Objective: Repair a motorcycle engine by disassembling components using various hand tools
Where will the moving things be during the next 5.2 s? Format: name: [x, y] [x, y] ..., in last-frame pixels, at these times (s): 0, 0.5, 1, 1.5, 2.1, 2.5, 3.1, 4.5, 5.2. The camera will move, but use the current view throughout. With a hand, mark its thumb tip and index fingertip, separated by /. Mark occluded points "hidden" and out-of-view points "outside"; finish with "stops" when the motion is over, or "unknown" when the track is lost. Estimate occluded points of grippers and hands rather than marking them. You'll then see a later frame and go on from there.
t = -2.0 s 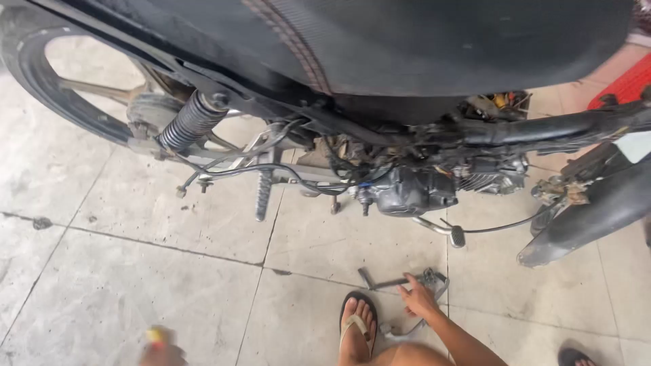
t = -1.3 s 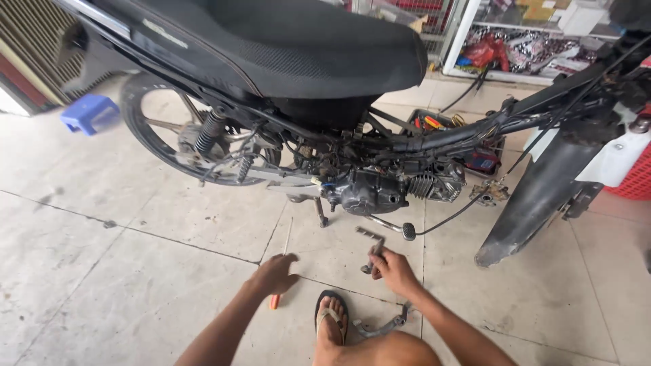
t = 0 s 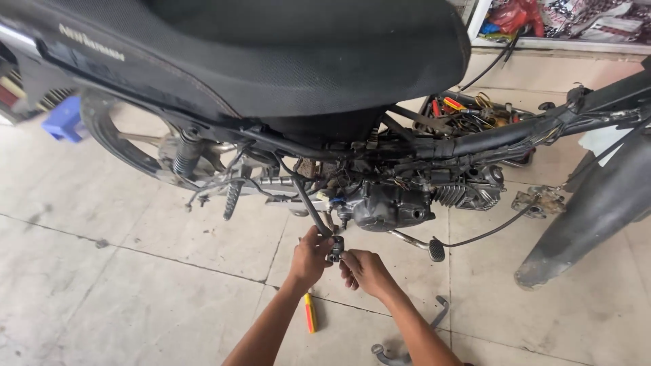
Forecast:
metal kick-start lever: [313, 213] [314, 225] [324, 223] [328, 226] [334, 224] [339, 223] [380, 247] [359, 211] [345, 209]
left hand: [330, 243]/[331, 236] [329, 251]/[328, 245] [339, 253]/[337, 248] [340, 255]/[339, 249] [340, 257]/[338, 254] [336, 260]/[335, 251] [354, 280]/[356, 264] [346, 233]/[343, 225] [342, 234]/[342, 228]
right hand: [345, 256]/[345, 272] [336, 270]/[339, 277] [347, 265]/[344, 273] [340, 278]/[344, 263] [341, 276]/[344, 270] [374, 261]/[376, 254] [391, 232]/[390, 231] [375, 181]/[374, 202] [352, 194]/[349, 189]

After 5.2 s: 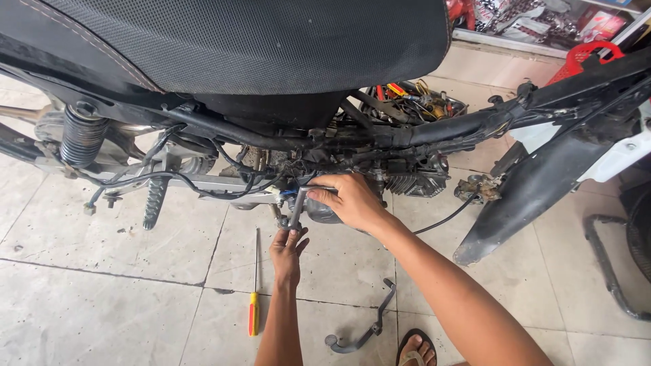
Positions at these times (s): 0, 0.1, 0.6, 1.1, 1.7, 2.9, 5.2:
left hand: [294, 230]/[293, 223] [294, 230]/[294, 223] [298, 230]/[297, 225] [297, 229]/[296, 227] [294, 228]/[293, 228] [295, 238]/[288, 239] unknown
right hand: [312, 193]/[308, 187] [310, 190]/[306, 184] [303, 196]/[299, 187] [301, 204]/[303, 198] [297, 197]/[302, 191] [301, 190]/[306, 197] [411, 181]/[422, 166]

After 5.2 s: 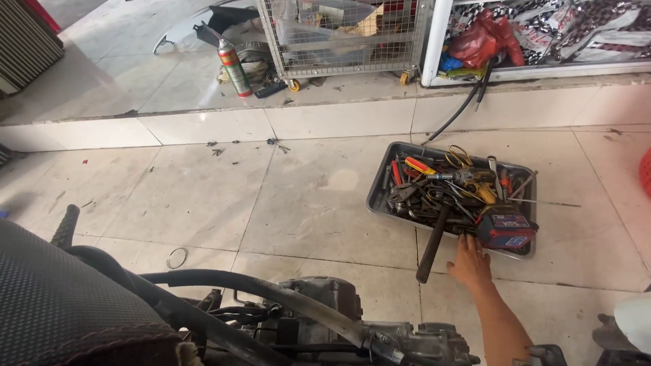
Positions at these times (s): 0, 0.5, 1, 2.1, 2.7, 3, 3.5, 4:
gray tray full of tools: [453, 198] [468, 218] [473, 325] outside outside outside outside outside
right hand: [448, 263]/[462, 236] [437, 253]/[444, 248] [420, 350]/[421, 348] outside outside outside outside outside

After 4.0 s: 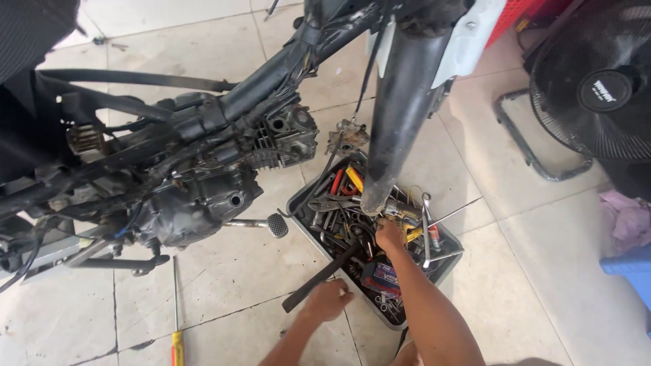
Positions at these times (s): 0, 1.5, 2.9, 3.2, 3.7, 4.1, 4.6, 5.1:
metal kick-start lever: [107, 263] [107, 263] [121, 251] [111, 253] [118, 250] [121, 243] [121, 244] [112, 249]
silver combination wrench: hidden outside [220, 287] [236, 291] stops
dark-handled ball-peen hammer: [325, 274] [325, 274] [325, 274] [325, 274] [348, 274] [351, 286] [302, 290] [271, 291]
left hand: [350, 295]/[343, 296] [127, 280]/[140, 269] [177, 262]/[165, 251] [174, 260]/[155, 255] [174, 261]/[166, 249] [171, 258]/[164, 245] stops
right hand: [381, 228]/[378, 224] [183, 337]/[174, 334] [237, 292]/[242, 293] [287, 268]/[291, 261] [353, 249]/[354, 258] [345, 268]/[352, 283] [309, 277]/[294, 278] [277, 298]/[286, 290]

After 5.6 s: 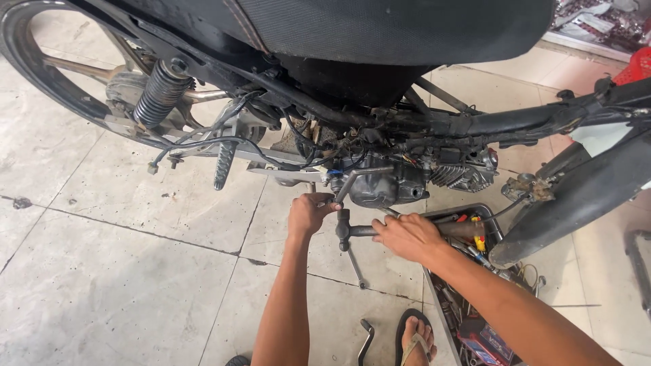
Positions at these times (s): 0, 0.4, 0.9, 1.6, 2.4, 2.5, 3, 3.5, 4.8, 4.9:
dark-handled ball-peen hammer: [371, 231] [366, 246] [367, 233] [359, 254] [369, 232] [367, 246] [387, 267] [390, 259] [396, 274] [396, 274]
left hand: [340, 208]/[333, 199] [340, 206]/[332, 198] [339, 206]/[333, 198] [340, 205]/[332, 196] [338, 206]/[331, 197] [338, 205]/[331, 198] [337, 203]/[326, 199] [299, 236]/[294, 225] [320, 199]/[324, 193] [316, 197]/[323, 194]
right hand: [377, 239]/[380, 228] [371, 249]/[375, 237] [372, 241]/[377, 228] [367, 253]/[369, 239] [376, 240]/[383, 231] [376, 246]/[385, 237] [387, 272]/[391, 273] [387, 269]/[388, 257] [366, 190]/[374, 185] [364, 189]/[375, 185]

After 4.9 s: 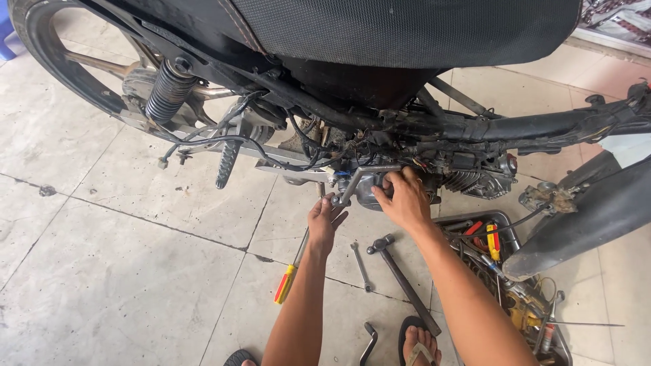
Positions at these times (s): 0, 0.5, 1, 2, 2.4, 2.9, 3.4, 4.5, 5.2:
silver combination wrench: [361, 266] [361, 266] [361, 266] [361, 266] [357, 264] [354, 262] [351, 225] [325, 227] [325, 218]
left hand: [326, 198]/[334, 194] [332, 196]/[330, 196] [335, 196]/[331, 196] [334, 200]/[328, 194] [331, 201]/[332, 200] [330, 204]/[334, 196] [332, 212]/[335, 206] [326, 205]/[328, 204] [332, 206]/[331, 204]
right hand: [375, 193]/[386, 189] [374, 190]/[388, 188] [373, 190]/[387, 187] [370, 190]/[386, 188] [351, 235]/[355, 234] [365, 281]/[369, 279] [342, 228]/[345, 230] [327, 218]/[324, 221] [329, 216]/[323, 230]

